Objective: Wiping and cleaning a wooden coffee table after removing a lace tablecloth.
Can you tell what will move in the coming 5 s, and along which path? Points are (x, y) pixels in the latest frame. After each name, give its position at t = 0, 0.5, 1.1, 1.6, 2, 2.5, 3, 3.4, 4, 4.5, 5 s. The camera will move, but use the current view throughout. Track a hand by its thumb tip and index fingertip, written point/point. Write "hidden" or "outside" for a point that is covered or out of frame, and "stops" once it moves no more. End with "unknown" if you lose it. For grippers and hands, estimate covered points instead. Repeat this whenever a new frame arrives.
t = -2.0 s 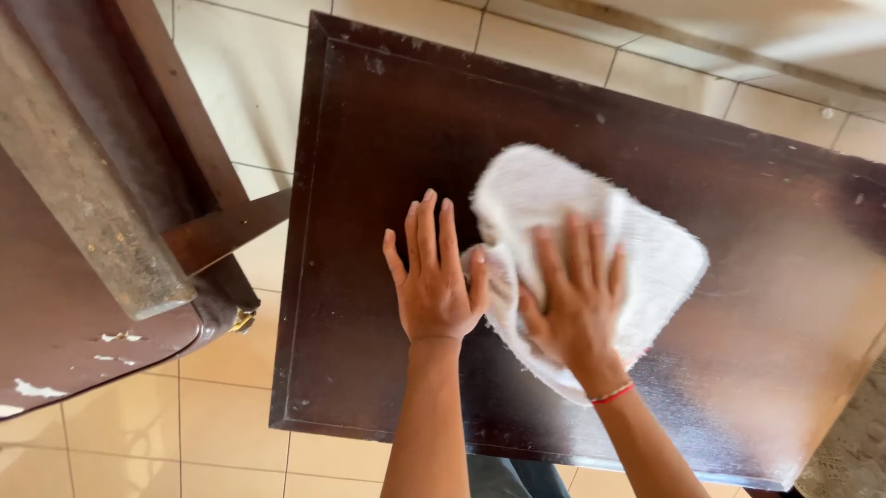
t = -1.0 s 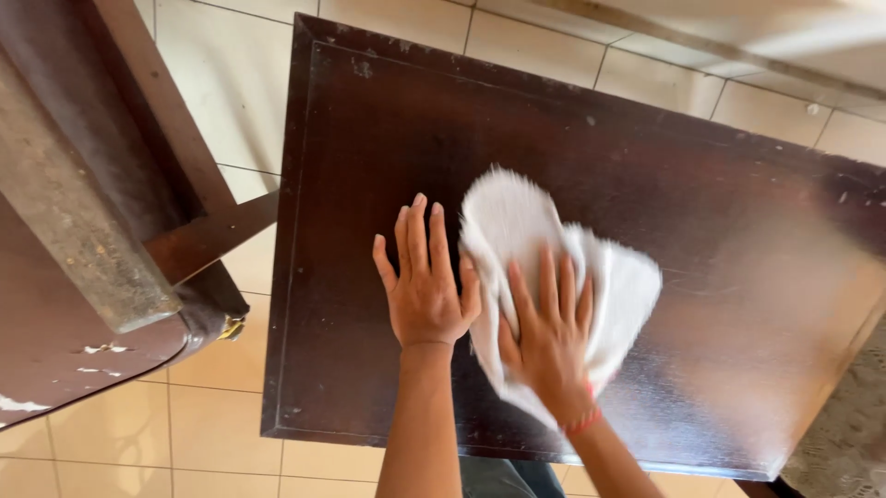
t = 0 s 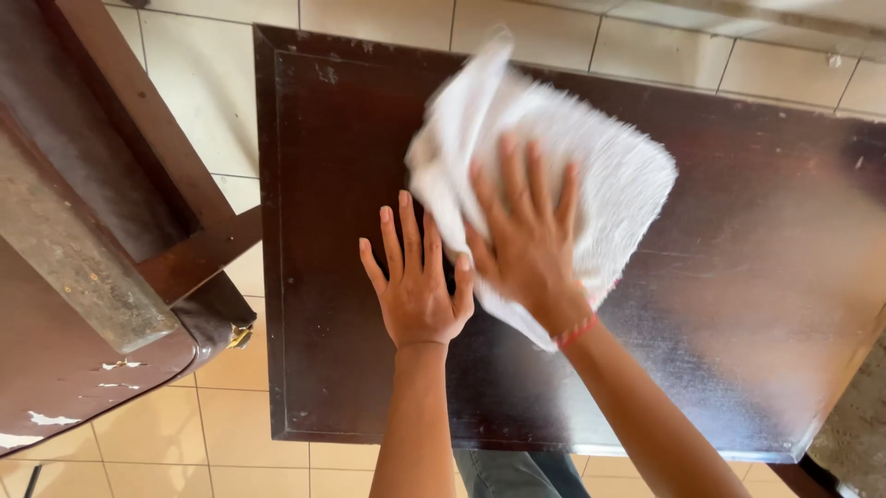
white cleaning cloth: (537, 191) (559, 235) (560, 290) (543, 302) (554, 242) (531, 282) (538, 327) (520, 370) (544, 345) (591, 317) (621, 286)
left hand: (461, 252)/(428, 207) (462, 250)/(425, 201) (456, 251)/(421, 204) (456, 252)/(420, 203) (455, 249)/(425, 204) (425, 338)/(406, 301) (422, 341)/(397, 299) (425, 339)/(397, 294) (434, 324)/(396, 293) (433, 323)/(405, 291) (520, 276)/(509, 234)
right hand: (479, 206)/(495, 143) (497, 247)/(516, 191) (507, 309)/(522, 259) (496, 318)/(514, 268) (499, 218)/(540, 174) (499, 264)/(544, 232) (494, 322)/(529, 284) (477, 400)/(482, 355) (488, 360)/(526, 309) (546, 322)/(583, 271) (552, 273)/(586, 228)

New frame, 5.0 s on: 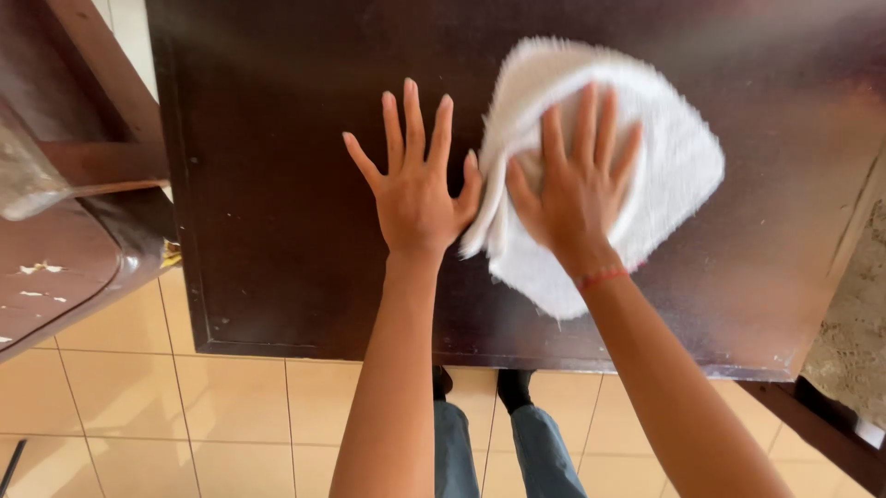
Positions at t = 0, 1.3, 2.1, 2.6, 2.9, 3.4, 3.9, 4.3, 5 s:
white cleaning cloth: (592, 169) (575, 115) (603, 31) (610, 92) (659, 20) (611, 96) (671, 63) (690, 35) outside
left hand: (466, 156)/(445, 98) (469, 175)/(449, 95) (471, 127)/(438, 56) (464, 135)/(445, 68) (460, 120)/(435, 60) (455, 133)/(428, 68) (530, 47)/outside (542, 17)/outside (543, 1)/outside
right hand: (510, 159)/(548, 101) (503, 145)/(507, 76) (514, 27)/outside (541, 107)/(575, 27) (576, 52)/outside (546, 104)/(579, 9) (587, 125)/(579, 29) (607, 108)/(588, 19) (519, 27)/outside

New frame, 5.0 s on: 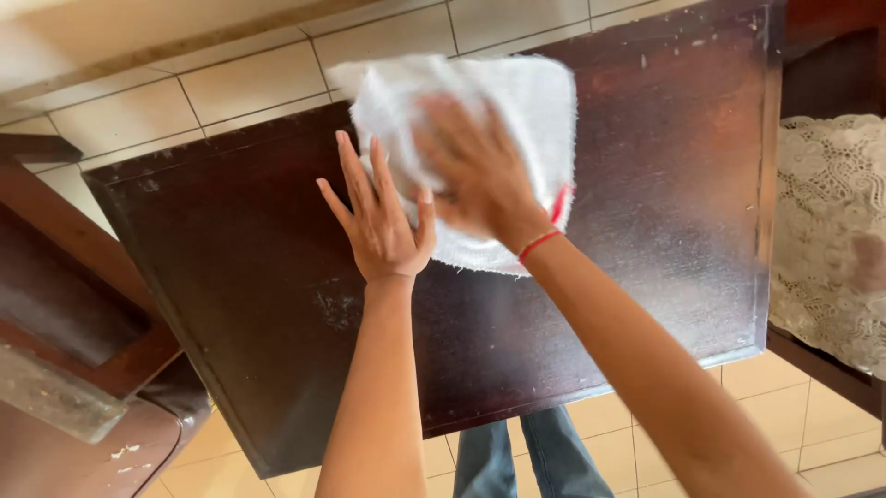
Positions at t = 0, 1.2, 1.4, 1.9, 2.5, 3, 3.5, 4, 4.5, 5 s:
white cleaning cloth: (465, 159) (562, 141) (536, 184) (546, 184) (519, 228) (540, 202) (529, 254) (527, 232) (557, 288) (548, 315)
left hand: (424, 185)/(372, 138) (403, 179)/(388, 139) (405, 188)/(387, 146) (450, 260)/(425, 223) (442, 274)/(421, 237) (442, 262)/(422, 231) (445, 276)/(420, 232) (444, 256)/(428, 228) (472, 328)/(447, 303) (468, 335)/(445, 312)
right hand: (415, 199)/(402, 150) (515, 180)/(533, 103) (500, 235)/(498, 165) (506, 244)/(488, 174) (495, 302)/(456, 258) (483, 234)/(498, 173) (491, 284)/(490, 231) (484, 261)/(473, 206) (507, 277)/(538, 231) (504, 353)/(493, 298)

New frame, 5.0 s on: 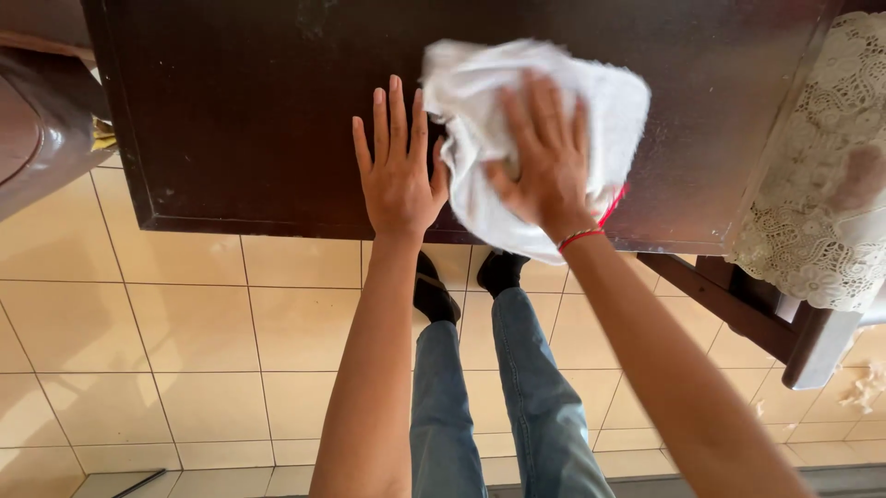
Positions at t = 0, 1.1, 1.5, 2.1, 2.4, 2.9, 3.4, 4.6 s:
white cleaning cloth: (536, 144) (548, 135) (612, 139) (675, 14) outside outside outside outside
left hand: (434, 145)/(417, 92) (437, 138)/(413, 89) (463, 146)/(441, 92) (531, 43)/outside outside outside outside outside
right hand: (470, 177)/(476, 112) (495, 157)/(536, 105) (565, 149)/(608, 91) outside outside outside outside outside

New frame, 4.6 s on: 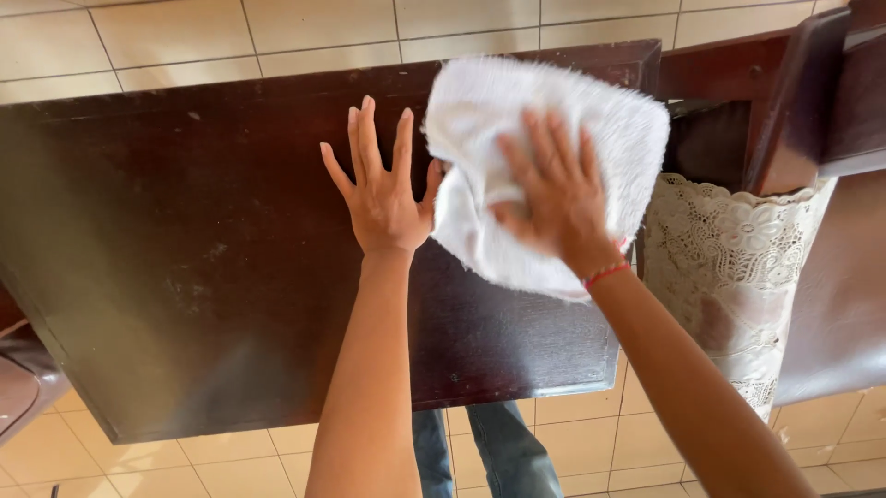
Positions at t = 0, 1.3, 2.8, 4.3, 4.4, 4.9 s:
white cleaning cloth: (544, 173) (540, 169) (530, 294) (583, 323) (582, 323) (593, 250)
left hand: (437, 160)/(406, 111) (440, 163)/(402, 106) (476, 331)/(458, 296) (498, 337)/(484, 304) (500, 337)/(485, 304) (522, 272)/(511, 244)
right hand: (486, 219)/(488, 153) (489, 169)/(530, 105) (505, 346)/(492, 311) (565, 337)/(590, 294) (564, 346)/(585, 299) (555, 264)/(596, 197)

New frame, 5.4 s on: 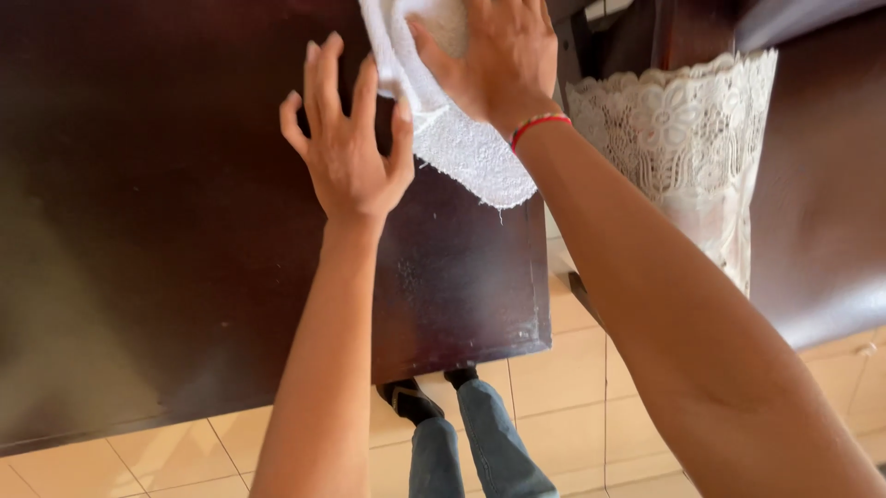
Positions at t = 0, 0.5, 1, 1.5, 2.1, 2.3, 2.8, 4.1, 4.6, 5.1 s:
white cleaning cloth: (464, 76) (480, 115) (466, 101) (470, 118) outside (439, 22) (444, 8) (405, 10) (402, 23) (404, 45)
left hand: (403, 101)/(376, 59) (413, 92)/(380, 40) (408, 89)/(361, 43) (402, 88)/(344, 25) (399, 97)/(351, 33) (411, 102)/(351, 37) (401, 103)/(348, 35) (381, 100)/(331, 27) (341, 99)/(282, 53) (300, 120)/(253, 74)
right hand: (414, 25)/outside (462, 116)/(516, 30) (426, 142)/(422, 58) (431, 169)/(412, 102) (399, 15)/outside (423, 68)/outside (416, 35)/outside (361, 14)/outside (362, 32)/outside (347, 48)/outside

